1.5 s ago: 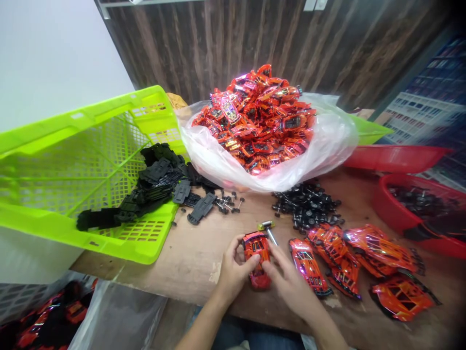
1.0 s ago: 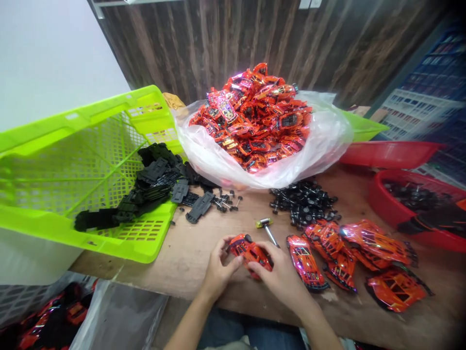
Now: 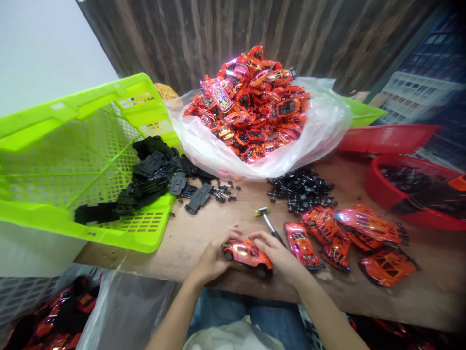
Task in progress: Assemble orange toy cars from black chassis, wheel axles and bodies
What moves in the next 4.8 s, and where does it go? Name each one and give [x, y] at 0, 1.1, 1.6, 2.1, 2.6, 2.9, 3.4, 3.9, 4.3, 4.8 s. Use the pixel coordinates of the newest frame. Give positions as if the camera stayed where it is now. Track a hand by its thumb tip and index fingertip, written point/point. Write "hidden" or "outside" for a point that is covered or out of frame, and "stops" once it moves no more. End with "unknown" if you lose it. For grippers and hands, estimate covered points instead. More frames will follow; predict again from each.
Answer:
orange toy car: [247, 255] [237, 241] [239, 239] [235, 224] [249, 235] [283, 241] [349, 238] [353, 246] [354, 250] [354, 250]
small hammer with black handle: [275, 234] [277, 238] [282, 271] [267, 243] [261, 243] stops
black car chassis: [198, 198] [198, 198] [198, 198] [198, 198] [198, 198] [198, 198] [192, 192] [223, 225] [239, 233] [234, 236]
wheel axle with black wheels: hidden hidden hidden hidden hidden hidden hidden hidden [271, 187] [263, 217]
left hand: [245, 263]/[241, 238] [235, 234]/[230, 230] [234, 232]/[232, 228] [235, 230]/[237, 209] [236, 240]/[250, 222] [258, 251]/[269, 227] [198, 200]/[199, 191] [226, 221]/[220, 218] [242, 228]/[234, 225] [238, 230]/[230, 225]
right hand: [257, 239]/[251, 240] [273, 241]/[277, 241] [282, 287]/[276, 289] [268, 253]/[266, 246] [254, 239]/[248, 227] [292, 250]/[285, 238] [334, 257]/[340, 246] [337, 252]/[344, 240] [268, 197]/[265, 192] [264, 216]/[261, 215]

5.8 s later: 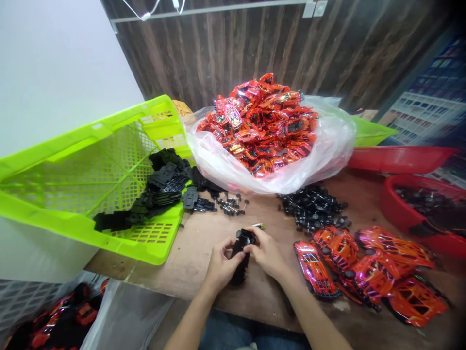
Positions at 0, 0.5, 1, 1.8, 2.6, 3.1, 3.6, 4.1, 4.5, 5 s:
black car chassis: [241, 255] [224, 238] [235, 229] [235, 235] [222, 243] [251, 250] [261, 247] hidden hidden hidden
orange car body: hidden hidden hidden [283, 149] [242, 239] [270, 247] [271, 251] [262, 259] [250, 253] [242, 261]
wheel axle with black wheels: [245, 235] [218, 223] [222, 224] [225, 224] [212, 229] [245, 234] hidden hidden hidden hidden
wheel axle with black wheels: hidden [235, 207] [247, 233] [243, 242] [228, 253] [253, 266] hidden hidden hidden hidden
left hand: [246, 252]/[243, 250] [227, 231]/[219, 225] [235, 225]/[224, 221] [232, 228]/[225, 225] [224, 235]/[214, 227] [247, 246]/[239, 230] [262, 255]/[260, 235] [267, 257]/[261, 242] [248, 257]/[244, 242] [242, 256]/[240, 245]
right hand: [249, 247]/[243, 233] [239, 210]/[240, 199] [243, 243]/[246, 222] [281, 155]/[282, 156] [248, 248]/[248, 229] [261, 255]/[273, 238] [264, 258]/[274, 242] [267, 258]/[264, 239] [251, 260]/[250, 242] [250, 249]/[243, 251]

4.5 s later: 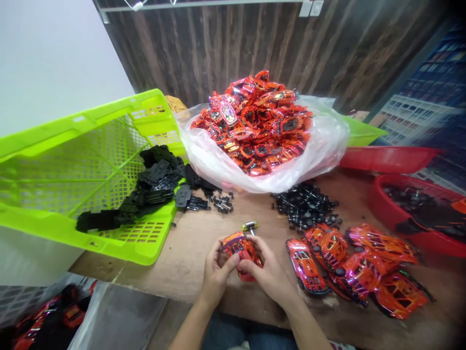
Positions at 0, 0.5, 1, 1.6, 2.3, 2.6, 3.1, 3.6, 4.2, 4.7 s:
small hammer with black handle: [258, 257] [258, 257] [258, 257] [258, 257] [258, 257] [258, 257] [266, 264] [275, 294] [257, 251] [257, 251]
black car chassis: hidden hidden hidden hidden hidden [232, 269] [236, 256] [235, 253] [228, 245] hidden
orange car body: [242, 253] [236, 260] [237, 262] [231, 258] [231, 258] [234, 254] [235, 260] [233, 256] [230, 247] [236, 247]
left hand: [240, 257]/[236, 241] [234, 255]/[233, 245] [233, 264]/[228, 245] [234, 265]/[233, 257] [231, 265]/[229, 262] [231, 260]/[231, 258] [232, 249]/[228, 243] [230, 247]/[226, 241] [239, 251]/[228, 232] unknown
right hand: [243, 259]/[243, 241] [242, 249]/[236, 250] [245, 260]/[242, 258] [241, 263]/[236, 268] [240, 268]/[231, 257] [241, 255]/[239, 257] [272, 273]/[275, 275] [286, 330]/[280, 336] [247, 260]/[240, 251] [244, 257]/[241, 248]

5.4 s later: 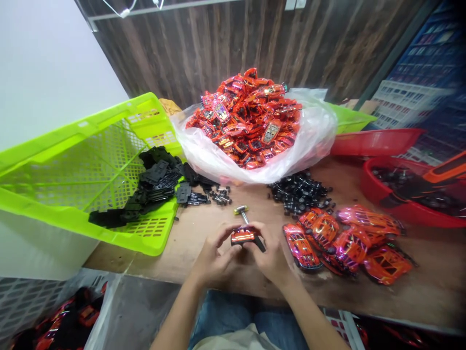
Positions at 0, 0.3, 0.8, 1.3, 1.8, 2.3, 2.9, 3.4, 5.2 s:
orange car body: [244, 235] [241, 240] [349, 222] [355, 222] [364, 220] stops
black car chassis: [197, 198] [197, 198] [197, 198] [197, 198] [197, 198] [184, 192] [231, 226] [239, 231] [199, 234]
wheel axle with black wheels: hidden hidden hidden hidden hidden hidden [271, 193] [265, 210] [184, 220]
left hand: [238, 245]/[242, 227] [229, 245]/[241, 233] [327, 244]/[348, 236] [348, 249]/[341, 225] [275, 212]/[272, 197] [176, 191]/[177, 185] [229, 229]/[226, 224] [236, 228]/[229, 216] [196, 221]/[189, 218]
right hand: [248, 240]/[247, 224] [248, 244]/[240, 236] [346, 247]/[343, 237] [358, 238]/[362, 224] [360, 242]/[371, 232] [322, 239]/[326, 228] [269, 200]/[269, 193] [271, 209]/[268, 208] [195, 197]/[197, 187]

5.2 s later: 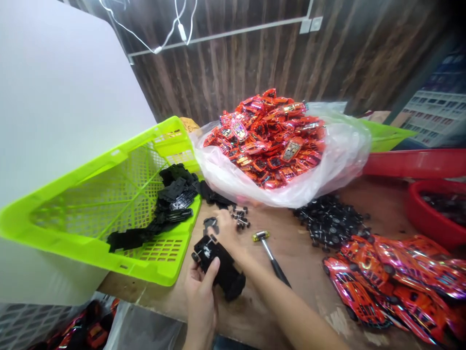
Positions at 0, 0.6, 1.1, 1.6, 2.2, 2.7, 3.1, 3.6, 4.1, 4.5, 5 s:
black car chassis: [219, 266] [262, 244] [259, 243] [262, 246] [257, 252] [275, 256] [279, 262] hidden hidden hidden hidden
orange car body: hidden hidden hidden hidden [288, 251] [289, 265] [293, 270] [294, 298] [270, 272] [270, 280] [275, 281]
wheel axle with black wheels: [205, 252] [249, 234] [248, 233] [250, 234] [248, 238] hidden hidden hidden hidden hidden hidden
wheel axle with black wheels: [213, 226] [278, 254] [270, 251] [270, 256] [263, 265] hidden hidden hidden hidden hidden hidden
left hand: [219, 255]/[209, 248] [262, 238]/[251, 231] [260, 236]/[251, 231] [260, 240]/[253, 234] [257, 245]/[247, 234] [282, 264]/[272, 245] [286, 265]/[280, 252] [296, 296]/[283, 271] [262, 270]/[253, 253] [269, 277]/[268, 265] [272, 287]/[268, 265]
right hand: [215, 222]/[217, 210] [277, 263]/[283, 240] [284, 199]/[286, 190] unknown

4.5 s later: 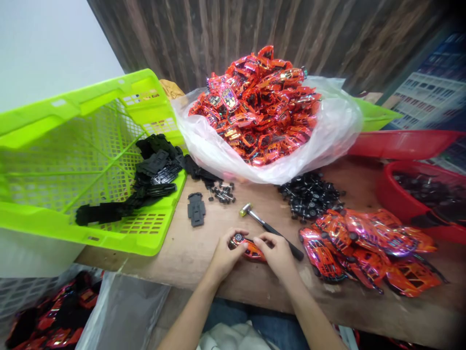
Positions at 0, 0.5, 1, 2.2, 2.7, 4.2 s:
small hammer with black handle: [271, 230] [271, 230] [271, 230] [291, 278] [272, 245] [272, 245]
orange car body: [248, 248] [253, 248] [251, 251] [243, 247] [267, 242] [400, 268]
left hand: [247, 245]/[247, 235] [249, 253]/[247, 235] [254, 258]/[252, 249] [238, 236]/[235, 230] [261, 252]/[270, 231] unknown
right hand: [255, 239]/[254, 245] [261, 250]/[258, 248] [263, 259]/[256, 252] [296, 303]/[290, 322] [274, 247]/[269, 226] [415, 261]/[422, 250]

